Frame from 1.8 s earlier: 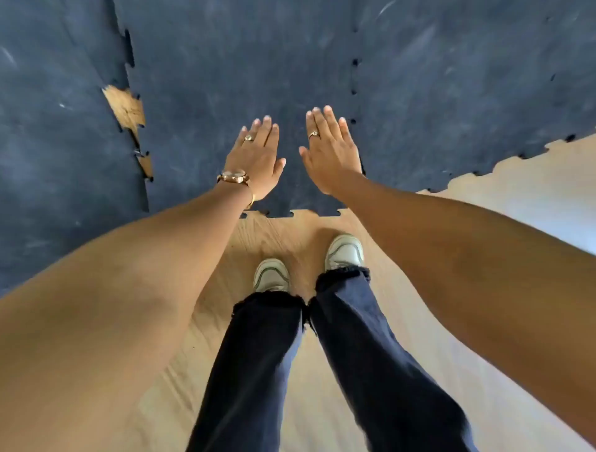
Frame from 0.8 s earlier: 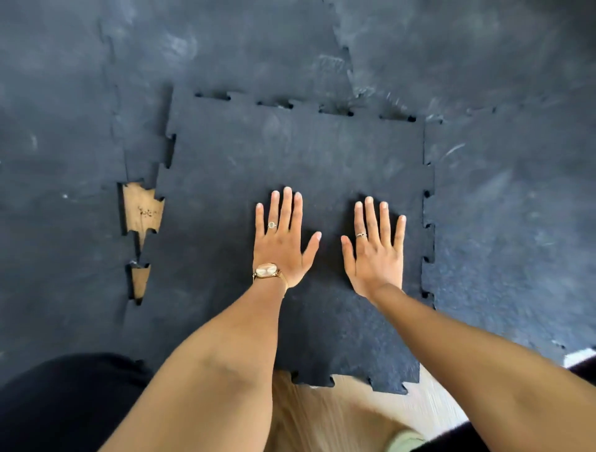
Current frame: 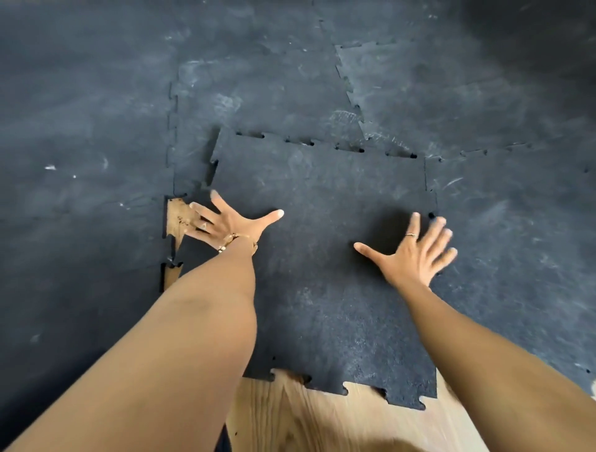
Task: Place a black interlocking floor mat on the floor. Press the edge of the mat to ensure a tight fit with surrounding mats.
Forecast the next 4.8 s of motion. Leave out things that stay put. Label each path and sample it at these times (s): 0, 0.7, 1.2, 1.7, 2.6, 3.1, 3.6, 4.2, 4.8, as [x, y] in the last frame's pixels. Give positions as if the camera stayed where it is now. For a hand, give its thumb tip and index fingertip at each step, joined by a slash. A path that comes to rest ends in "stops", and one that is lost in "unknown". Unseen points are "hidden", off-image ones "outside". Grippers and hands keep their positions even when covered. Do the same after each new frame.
black interlocking floor mat: [312, 256] [310, 255] [295, 303] [299, 300] [292, 292] [299, 295] [288, 287] [290, 275] [292, 280]
left hand: [284, 213]/[215, 196] [244, 245]/[198, 187] [225, 321]/[158, 276] [222, 324]/[159, 280] [216, 313]/[150, 278] [244, 265]/[204, 252] [393, 195]/[378, 169] [400, 190]/[380, 170] [401, 197]/[372, 163]
right hand: [357, 244]/[418, 217] [368, 260]/[418, 222] [370, 289]/[396, 241] [374, 276]/[393, 237] [390, 251]/[401, 226] [337, 258]/[402, 227] [376, 257]/[422, 239] [372, 259]/[412, 245] [374, 262]/[416, 248]

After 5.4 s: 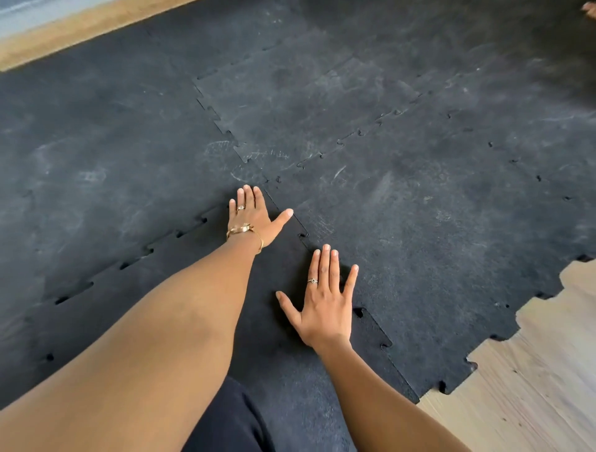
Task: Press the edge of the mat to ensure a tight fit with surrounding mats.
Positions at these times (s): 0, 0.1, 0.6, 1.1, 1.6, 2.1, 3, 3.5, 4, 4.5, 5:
black interlocking floor mat: [200, 345] [197, 346] [216, 332] [213, 336] [222, 332] [216, 343] [209, 337] [194, 331] [196, 335] [203, 340] [202, 332]
left hand: [287, 211]/[251, 189] [282, 229]/[253, 207] [283, 237]/[253, 215] [282, 237]/[252, 214] [282, 236]/[253, 216] [282, 237]/[249, 220] [263, 231]/[230, 210] stops
right hand: [281, 290]/[322, 253] [284, 289]/[322, 252] [328, 312]/[354, 276] [322, 310]/[366, 268] [362, 258]/[398, 243] [331, 214]/[370, 199] [305, 216]/[335, 202] [268, 160]/[294, 132] [267, 185]/[282, 159] [249, 153]/[263, 134] [240, 159]/[252, 141]

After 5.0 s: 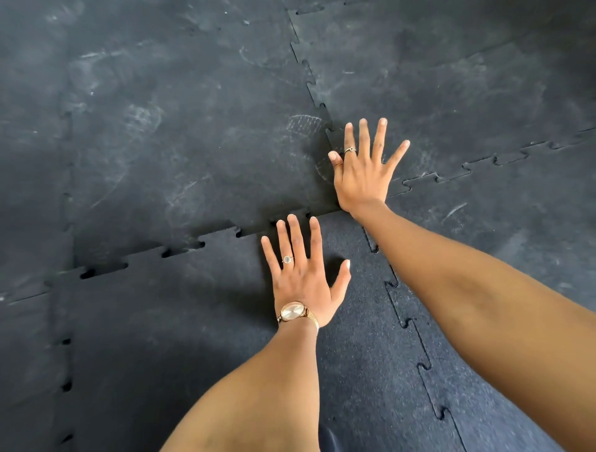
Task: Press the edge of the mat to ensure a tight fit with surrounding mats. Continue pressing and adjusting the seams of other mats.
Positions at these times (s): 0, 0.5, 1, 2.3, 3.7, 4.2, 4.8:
black interlocking floor mat: [242, 363] [247, 372] [245, 370] [240, 363] [239, 371] [232, 372] [245, 369]
left hand: [343, 261]/[309, 221] [333, 255]/[308, 222] [231, 270]/[196, 239] [234, 270]/[199, 238] [195, 292]/[152, 257] [194, 293]/[150, 257] [179, 295]/[139, 265]
right hand: [336, 152]/[355, 129] [363, 198]/[391, 180] [355, 196]/[386, 174] [238, 169]/[261, 130] [176, 202]/[199, 167] [134, 166]/[175, 135] [173, 212]/[192, 180]

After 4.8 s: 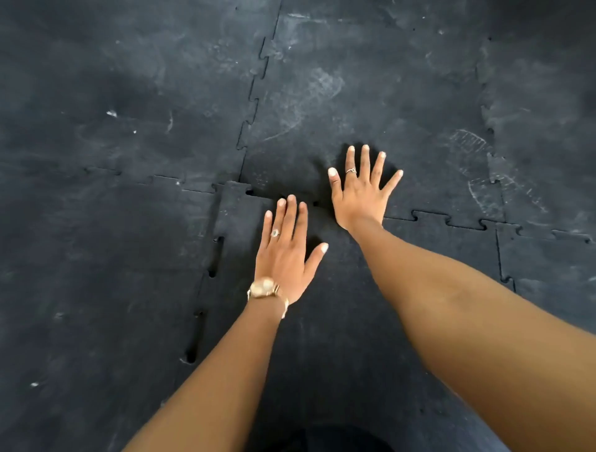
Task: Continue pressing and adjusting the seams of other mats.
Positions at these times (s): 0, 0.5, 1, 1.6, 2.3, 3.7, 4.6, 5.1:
black interlocking floor mat: [349, 331] [355, 329] [348, 329] [336, 319] [339, 323] [342, 345] [344, 379] [340, 370]
left hand: [323, 242]/[297, 204] [183, 255]/[145, 251] [184, 257]/[147, 249] [183, 256]/[146, 248] [183, 257]/[148, 249] [184, 257]/[146, 250] [210, 310]/[183, 268] [231, 324]/[206, 279]
right hand: [335, 172]/[356, 151] [335, 171]/[354, 152] [258, 162]/[296, 133] [217, 123]/[250, 89] [187, 164]/[209, 131] [264, 282]/[286, 249] stops

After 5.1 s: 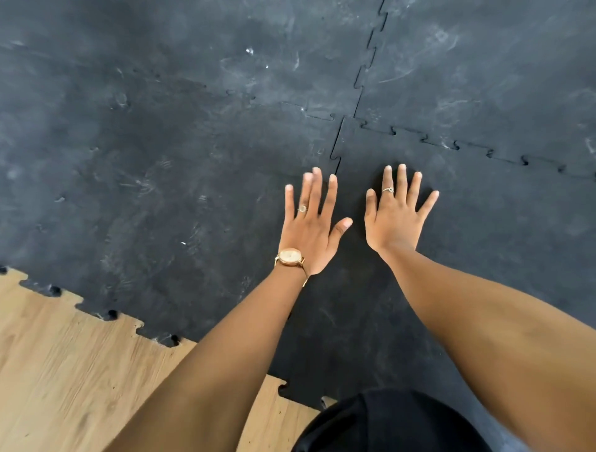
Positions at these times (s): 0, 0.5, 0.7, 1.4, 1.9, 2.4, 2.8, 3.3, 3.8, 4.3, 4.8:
black interlocking floor mat: [442, 275] [444, 277] [445, 274] [446, 268] [436, 263] [436, 265] [432, 265] [443, 273] [454, 265] [451, 257] [452, 255]
left hand: [346, 221]/[329, 181] [350, 256]/[338, 215] [348, 274]/[324, 227] [326, 277]/[304, 238] [281, 234]/[266, 219] [324, 219]/[297, 186] [282, 208]/[286, 196] [317, 273]/[296, 238] [346, 294]/[330, 249] [349, 304]/[332, 251] [359, 330]/[352, 275]
right hand: [375, 191]/[392, 171] [374, 192]/[392, 170] [375, 191]/[392, 170] [373, 192]/[392, 170] [375, 192]/[393, 171] [374, 191]/[392, 170] [374, 192]/[393, 171] [374, 193]/[393, 172] [376, 202]/[397, 182] [375, 204]/[395, 183] [396, 383]/[443, 327]

